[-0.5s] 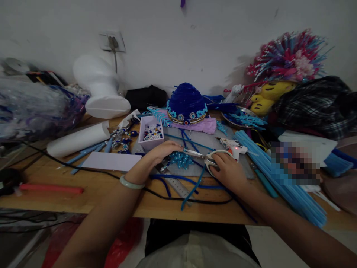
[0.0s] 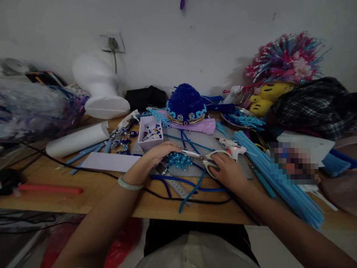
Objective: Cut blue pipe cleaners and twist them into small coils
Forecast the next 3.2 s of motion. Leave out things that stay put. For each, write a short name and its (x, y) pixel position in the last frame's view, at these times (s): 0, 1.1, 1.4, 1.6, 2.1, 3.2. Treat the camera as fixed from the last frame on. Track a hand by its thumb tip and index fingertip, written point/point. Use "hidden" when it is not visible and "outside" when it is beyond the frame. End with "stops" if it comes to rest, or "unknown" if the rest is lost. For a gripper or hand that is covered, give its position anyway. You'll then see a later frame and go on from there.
beaded teal flower ornament: (179, 159) (184, 158) (186, 156) (186, 156) (189, 150) (163, 117)
left hand: (182, 151)/(182, 153) (186, 150)/(186, 153) (186, 148)/(186, 151) (187, 149)/(187, 151) (188, 143)/(188, 145) (161, 124)/(157, 111)
right hand: (210, 165)/(208, 158) (209, 166)/(212, 166) (204, 166)/(209, 171) (203, 168)/(209, 171) (208, 161)/(209, 157) (209, 161)/(209, 154)

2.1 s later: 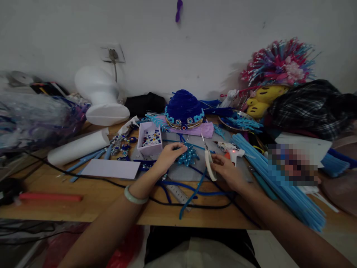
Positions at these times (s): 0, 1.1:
beaded teal flower ornament: (187, 155) (161, 123)
left hand: (186, 148)/(187, 149) (159, 130)/(155, 117)

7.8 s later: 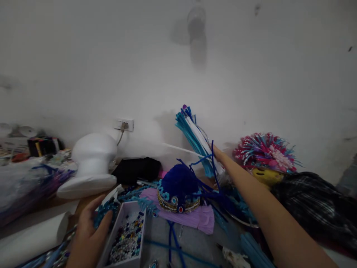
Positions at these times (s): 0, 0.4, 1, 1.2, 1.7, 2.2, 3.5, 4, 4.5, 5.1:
bundle of white and blue pipe cleaners: (200, 143) (193, 152) (194, 155) (199, 156) (203, 154) (202, 154) (202, 157) (199, 156) stops
left hand: (112, 207)/(106, 195) (185, 148)/(184, 149) (191, 146)/(191, 146) (189, 148)/(191, 147) (193, 147)/(191, 146) (191, 148)/(190, 147) (190, 148)/(190, 149) (194, 148)/(192, 149) (198, 150)/(195, 147) (192, 149)/(191, 146)
right hand: (204, 141)/(200, 145) (198, 143)/(195, 142) (192, 151)/(189, 145) (199, 148)/(196, 149) (204, 144)/(201, 142) (203, 146)/(201, 142) (202, 150)/(201, 145) (201, 149)/(201, 144) (203, 148)/(203, 144) (205, 147)/(204, 142)

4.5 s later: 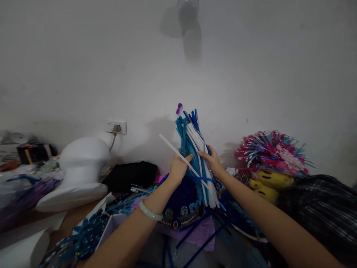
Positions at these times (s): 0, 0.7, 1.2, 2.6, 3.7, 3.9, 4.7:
bundle of white and blue pipe cleaners: (197, 160) (198, 159) (195, 160) (199, 162) (203, 163) stops
right hand: (200, 151)/(199, 146) (202, 151)/(201, 145) (192, 160)/(193, 148) (201, 154)/(199, 149) (201, 156)/(198, 148) (199, 156)/(197, 148) (203, 160)/(200, 147)

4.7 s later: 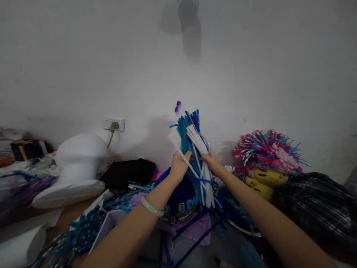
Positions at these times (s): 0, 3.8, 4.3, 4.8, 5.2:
bundle of white and blue pipe cleaners: (202, 160) (203, 179) stops
bunch of teal pipe cleaners: (188, 156) hidden hidden hidden outside
bunch of dark blue pipe cleaners: (203, 220) (199, 237) (233, 134) (186, 168) (193, 173)
right hand: (201, 157)/(198, 145) (211, 221)/(200, 214) (219, 153)/(215, 156) (200, 182)/(198, 176) (205, 198)/(200, 191)

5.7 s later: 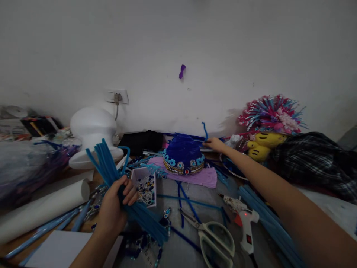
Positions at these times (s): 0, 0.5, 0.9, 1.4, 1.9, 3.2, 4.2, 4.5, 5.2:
bunch of teal pipe cleaners: (124, 194) (124, 194) (135, 208) (153, 193) (163, 222) (158, 214) (172, 232) (185, 233) (182, 228)
left hand: (131, 176)/(125, 187) (131, 176)/(126, 186) (134, 176)/(137, 181) (147, 170)/(149, 176) (168, 183)/(166, 192) (160, 182)/(159, 186) (183, 198)/(181, 204) (193, 207)/(193, 216) (191, 205)/(189, 213)
right hand: (204, 144)/(204, 147) (202, 142)/(198, 138) (208, 154)/(205, 157) (214, 252)/(212, 251) outside (192, 209)/(190, 207) (342, 260)/(321, 244) outside outside

